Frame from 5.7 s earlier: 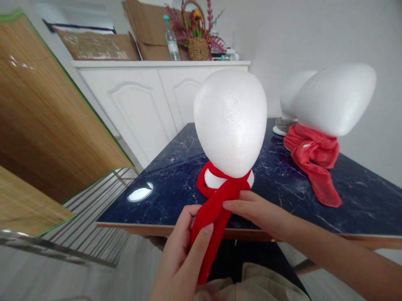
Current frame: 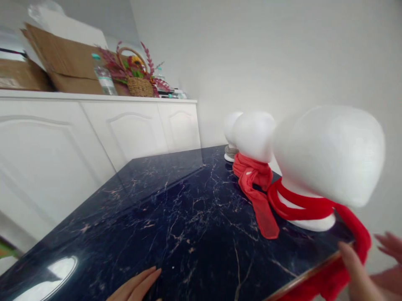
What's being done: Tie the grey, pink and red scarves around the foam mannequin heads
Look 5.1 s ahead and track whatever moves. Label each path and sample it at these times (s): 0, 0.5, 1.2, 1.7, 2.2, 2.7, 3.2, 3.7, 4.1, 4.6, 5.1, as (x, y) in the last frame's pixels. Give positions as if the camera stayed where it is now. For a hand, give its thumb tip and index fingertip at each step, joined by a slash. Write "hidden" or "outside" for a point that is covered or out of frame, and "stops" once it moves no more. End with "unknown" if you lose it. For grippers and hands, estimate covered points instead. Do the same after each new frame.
white foam mannequin head: (323, 163) (303, 162) (243, 113) (172, 153) (172, 161) stops
red scarf: (327, 209) (333, 217) (254, 198) (208, 211) (209, 214) (209, 220) (208, 219) (207, 219) (199, 228) (201, 234) (158, 232)

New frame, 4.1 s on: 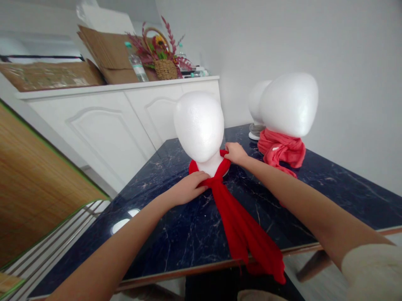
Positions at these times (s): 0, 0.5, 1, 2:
red scarf: (223, 196) (224, 200) (191, 194) (175, 188)
left hand: (209, 188)/(212, 186) (209, 187)/(213, 183) (180, 193)/(180, 195) (167, 183)/(171, 186)
right hand: (227, 155)/(226, 153) (225, 174)/(217, 173) (241, 156)/(236, 155) (231, 186)/(223, 182)

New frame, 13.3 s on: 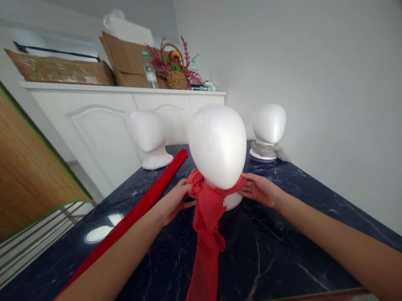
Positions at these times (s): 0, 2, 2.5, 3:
white foam mannequin head: (218, 155) (219, 154) (193, 150) (94, 150)
pink scarf: (208, 213) (257, 228) (263, 216) (256, 201)
left hand: (198, 189)/(201, 183) (220, 197)/(202, 172) (198, 186)/(186, 173) (117, 180)/(113, 169)
right hand: (241, 176)/(239, 179) (241, 192)/(238, 188) (246, 191)/(248, 189) (243, 192)/(242, 187)

